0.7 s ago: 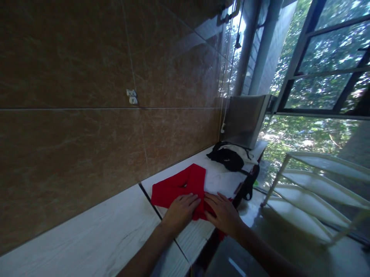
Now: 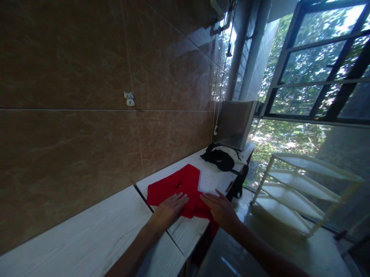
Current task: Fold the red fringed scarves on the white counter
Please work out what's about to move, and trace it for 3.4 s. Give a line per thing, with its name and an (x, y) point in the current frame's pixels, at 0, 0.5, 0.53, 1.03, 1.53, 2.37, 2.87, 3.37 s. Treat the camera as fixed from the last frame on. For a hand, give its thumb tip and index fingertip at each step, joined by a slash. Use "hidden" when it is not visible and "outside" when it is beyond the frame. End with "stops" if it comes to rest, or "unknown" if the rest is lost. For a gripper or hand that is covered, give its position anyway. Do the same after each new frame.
red fringed scarf: (182, 189) (182, 189) (182, 189) (182, 189) (178, 188) (193, 174) (187, 169) (187, 169)
left hand: (177, 209)/(190, 201) (173, 210)/(186, 196) (173, 210)/(186, 197) (171, 194)/(173, 183) (163, 197)/(164, 185) (180, 178)/(179, 172) (129, 208)/(130, 194) unknown
right hand: (211, 206)/(197, 198) (215, 211)/(200, 202) (215, 213)/(199, 204) (195, 196)/(189, 185) (173, 211)/(174, 192) (188, 188)/(186, 176) unknown

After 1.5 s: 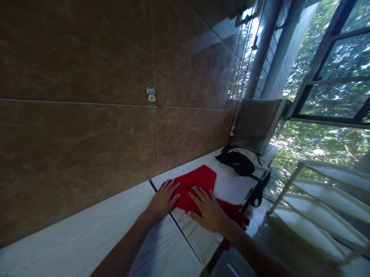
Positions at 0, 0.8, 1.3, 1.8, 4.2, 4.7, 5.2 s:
red fringed scarf: (194, 189) (206, 175) (196, 172) stops
left hand: (178, 196)/(179, 184) (194, 178)/(193, 172) (146, 205)/(148, 190) unknown
right hand: (188, 212)/(189, 193) (203, 190)/(201, 177) unknown

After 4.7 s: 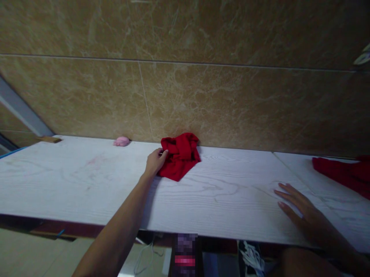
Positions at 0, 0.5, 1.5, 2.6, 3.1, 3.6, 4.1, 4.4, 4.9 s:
red fringed scarf: (179, 156) (180, 156) (183, 156) (248, 195) (260, 185) (266, 184) stops
left hand: (167, 150)/(167, 152) (167, 151)/(166, 154) (172, 139)/(170, 145) (232, 181)/(223, 166) (220, 158)/(218, 161) (224, 179)/(227, 178) (228, 175)/(228, 175) (227, 176)/(228, 174) (237, 175)/(235, 177)
right hand: (279, 204)/(272, 194) (284, 202)/(276, 190) (287, 206)/(284, 192) (309, 140)/(303, 139) (253, 173)/(247, 172) (240, 178)/(240, 182) stops

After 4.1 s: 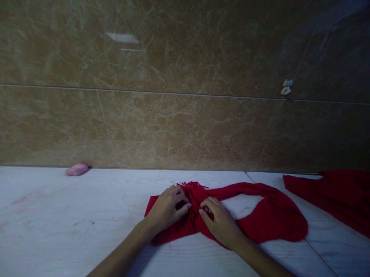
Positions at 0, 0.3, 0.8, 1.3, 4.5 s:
red fringed scarf: (228, 215) (228, 215) (228, 215) (228, 215) (195, 200)
left hand: (188, 206)/(188, 206) (188, 207)/(189, 204) (191, 206)/(190, 209) outside (101, 203)/(110, 204)

